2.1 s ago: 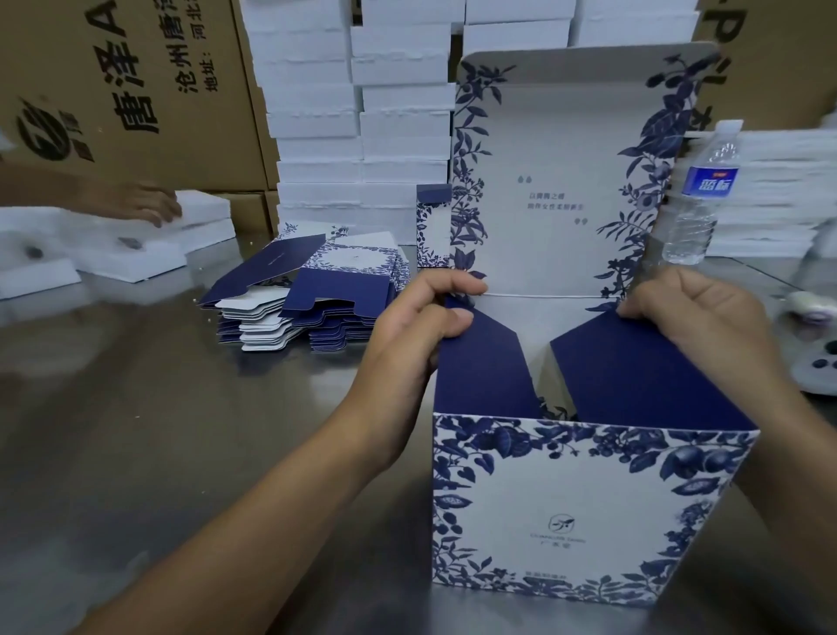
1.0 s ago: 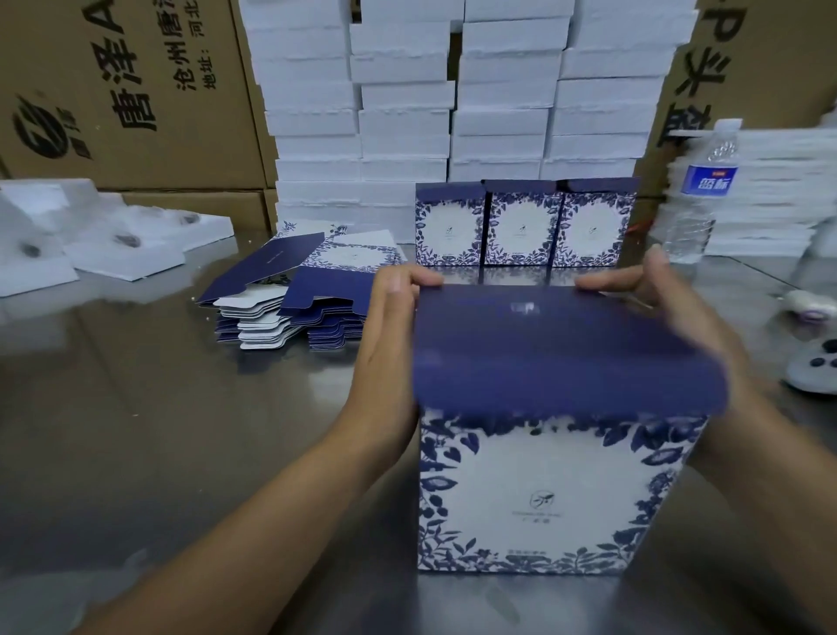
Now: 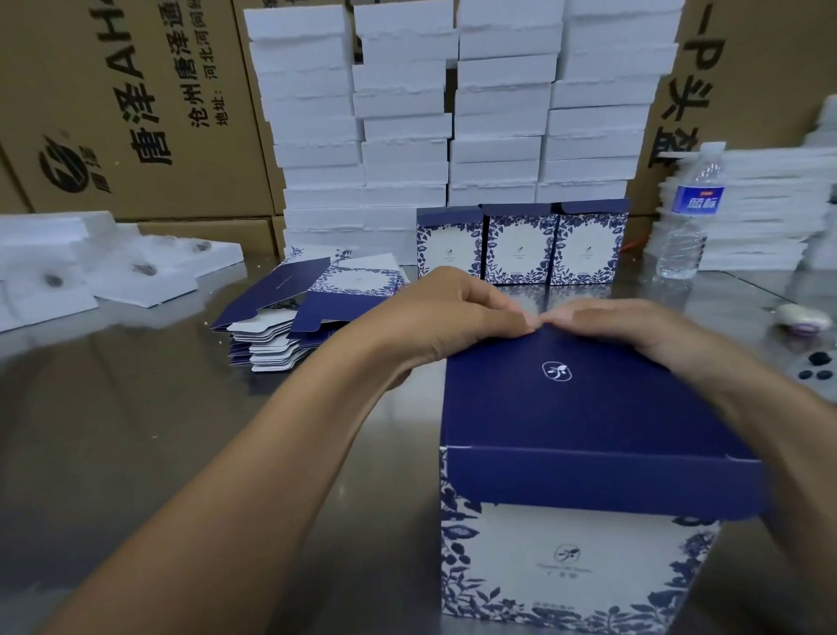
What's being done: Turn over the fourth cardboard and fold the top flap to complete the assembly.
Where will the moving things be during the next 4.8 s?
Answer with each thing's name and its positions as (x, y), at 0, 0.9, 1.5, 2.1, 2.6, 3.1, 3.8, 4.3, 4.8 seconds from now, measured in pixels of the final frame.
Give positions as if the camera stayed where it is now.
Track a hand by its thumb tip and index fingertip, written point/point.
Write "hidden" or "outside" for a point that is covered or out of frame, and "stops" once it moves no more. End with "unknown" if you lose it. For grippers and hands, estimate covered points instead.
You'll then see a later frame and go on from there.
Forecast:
blue and white floral cardboard box: (582, 471) (572, 471) (575, 466) (577, 467) (598, 458) (515, 380) (518, 371) stops
left hand: (538, 323)/(536, 333) (517, 318)/(502, 342) (485, 306)/(477, 332) (464, 291)/(441, 341) (502, 312)/(489, 313) (469, 306)/(469, 292) (508, 329)/(513, 312) (508, 328)/(516, 316) (499, 323)/(503, 324)
right hand: (557, 331)/(525, 338) (556, 328)/(545, 350) (574, 304)/(570, 322) (597, 291)/(602, 335) (624, 287)/(613, 324) (610, 258)/(587, 282) (531, 330)/(533, 307) (530, 331)/(536, 307) (543, 324)/(547, 313)

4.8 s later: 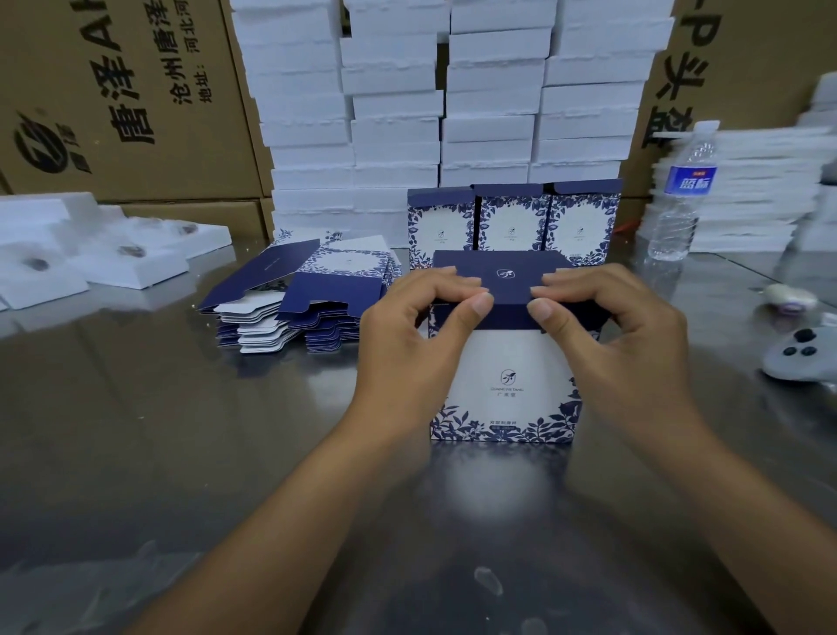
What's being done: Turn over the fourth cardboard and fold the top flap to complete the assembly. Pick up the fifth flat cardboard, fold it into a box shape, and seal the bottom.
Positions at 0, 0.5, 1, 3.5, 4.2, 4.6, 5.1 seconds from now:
blue and white floral cardboard box: (507, 346) (508, 342) (507, 340) hidden (588, 150) stops
blue and white floral cardboard box: (303, 270) (303, 270) (303, 270) (303, 270) (303, 270) (303, 270) (326, 290)
left hand: (488, 298)/(491, 299) (469, 292)/(476, 293) (454, 286)/(468, 291) unknown
right hand: (531, 299)/(535, 288) (550, 287)/(562, 293) (562, 286)/(566, 278) unknown

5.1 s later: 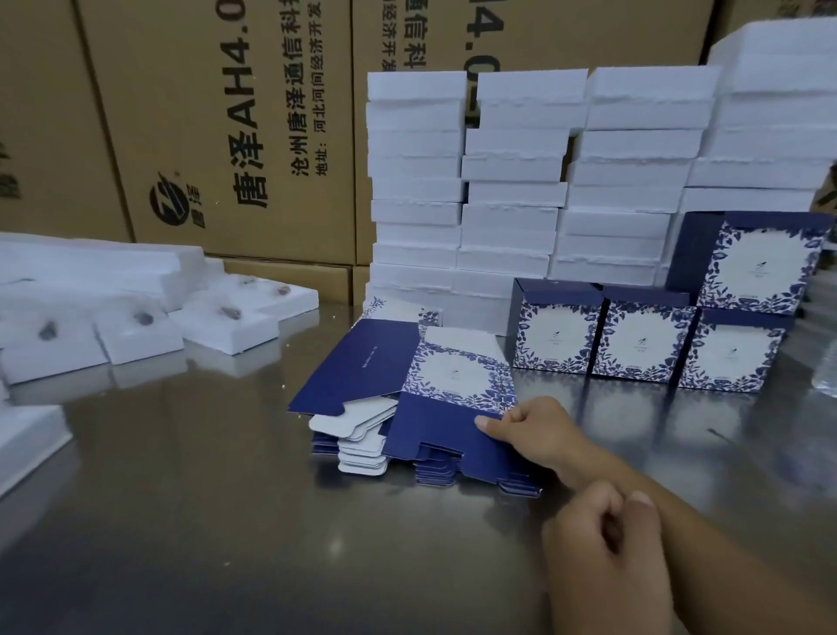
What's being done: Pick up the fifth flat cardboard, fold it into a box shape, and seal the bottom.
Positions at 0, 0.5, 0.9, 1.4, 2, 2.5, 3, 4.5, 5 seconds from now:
blue and white floral cardboard box: (438, 402) (479, 447) (529, 502) (555, 507) (614, 533) (613, 555) (608, 577) (608, 561) outside

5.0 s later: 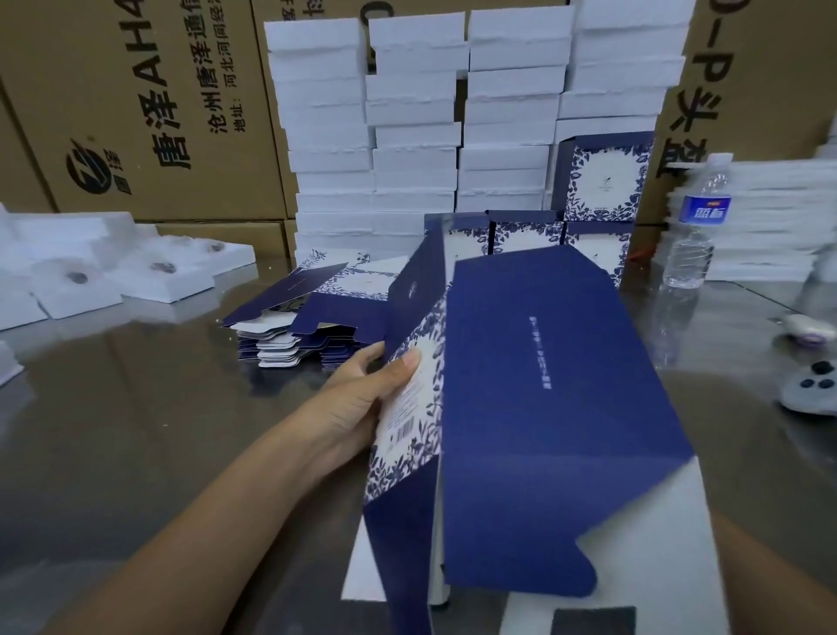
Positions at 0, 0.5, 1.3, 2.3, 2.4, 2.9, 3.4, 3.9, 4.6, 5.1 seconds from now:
blue and white floral cardboard box: (504, 412) (466, 418) (465, 403) (463, 368) (461, 364) (473, 336) (462, 323) (453, 334) (461, 333) (459, 328)
left hand: (419, 362)/(413, 346) (399, 376)/(387, 359) (337, 331)/(353, 361) (353, 333)/(379, 353) (348, 329)/(374, 347) (368, 332)/(392, 358) (354, 325)/(378, 344) (365, 340)/(382, 358) (398, 362)/(403, 311) (415, 398)/(400, 314)

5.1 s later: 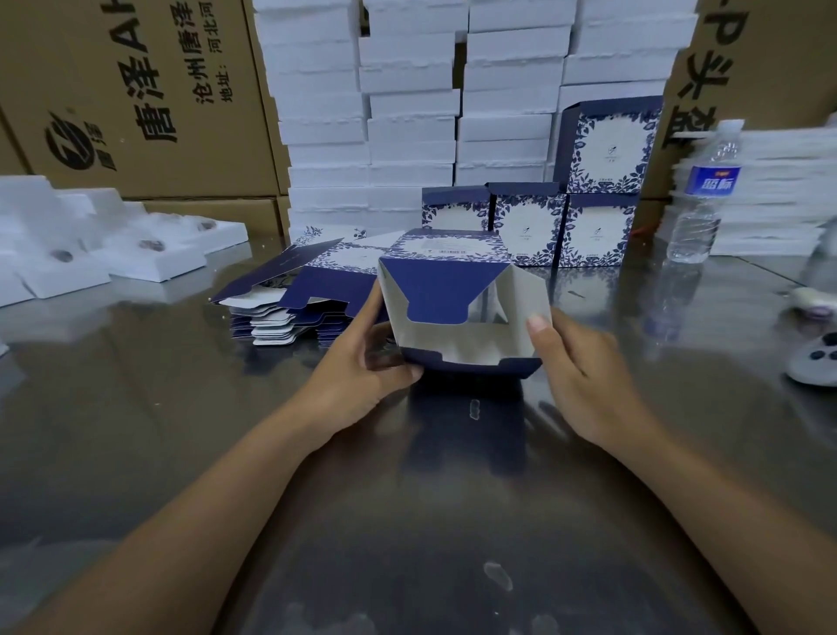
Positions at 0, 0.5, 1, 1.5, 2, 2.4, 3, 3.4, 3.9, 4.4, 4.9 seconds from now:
blue and white floral cardboard box: (460, 301) (456, 307) (460, 304) (471, 305) (469, 293) (493, 259) (488, 235) (474, 255) (477, 266) (467, 272) (475, 274)
left hand: (415, 374)/(399, 287) (416, 330)/(412, 299) (396, 314)/(412, 323) (396, 294)/(413, 338) (385, 300)/(394, 340) (433, 322)/(417, 317) (435, 318)/(432, 361) (459, 339)/(446, 382) (470, 339)/(469, 381) (463, 342)/(459, 376) (427, 319)/(431, 371)
right hand: (538, 314)/(515, 342) (533, 314)/(552, 365) (500, 338)/(520, 296) (508, 327)/(542, 327) (505, 326)/(492, 361) (534, 319)/(514, 356) (494, 313)/(524, 383) (470, 327)/(498, 394) (467, 325)/(495, 395) (485, 324)/(503, 382) (511, 321)/(529, 369)

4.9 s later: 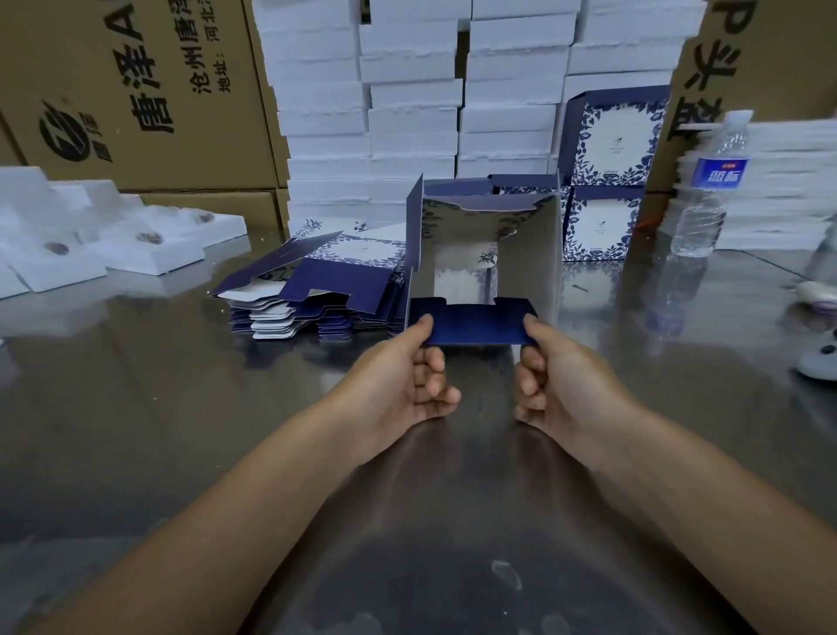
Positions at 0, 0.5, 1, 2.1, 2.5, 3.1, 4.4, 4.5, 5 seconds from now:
blue and white floral cardboard box: (481, 266) (480, 275) (467, 299) (474, 312) (477, 310) (478, 310) (475, 308) (475, 309) (461, 304)
left hand: (431, 312)/(435, 365) (417, 319)/(383, 270) (441, 287)/(408, 231) (428, 276)/(425, 279) (439, 282)/(431, 272) (440, 284)/(436, 273) (430, 278)/(430, 271) (428, 277)/(428, 270) (399, 269)/(406, 285)
right hand: (517, 314)/(536, 363) (523, 313)/(555, 324) (489, 336)/(546, 242) (517, 312)/(550, 329) (522, 313)/(562, 358) (517, 321)/(558, 371) (508, 372)/(538, 401) (507, 369)/(536, 400) (494, 377)/(539, 396)

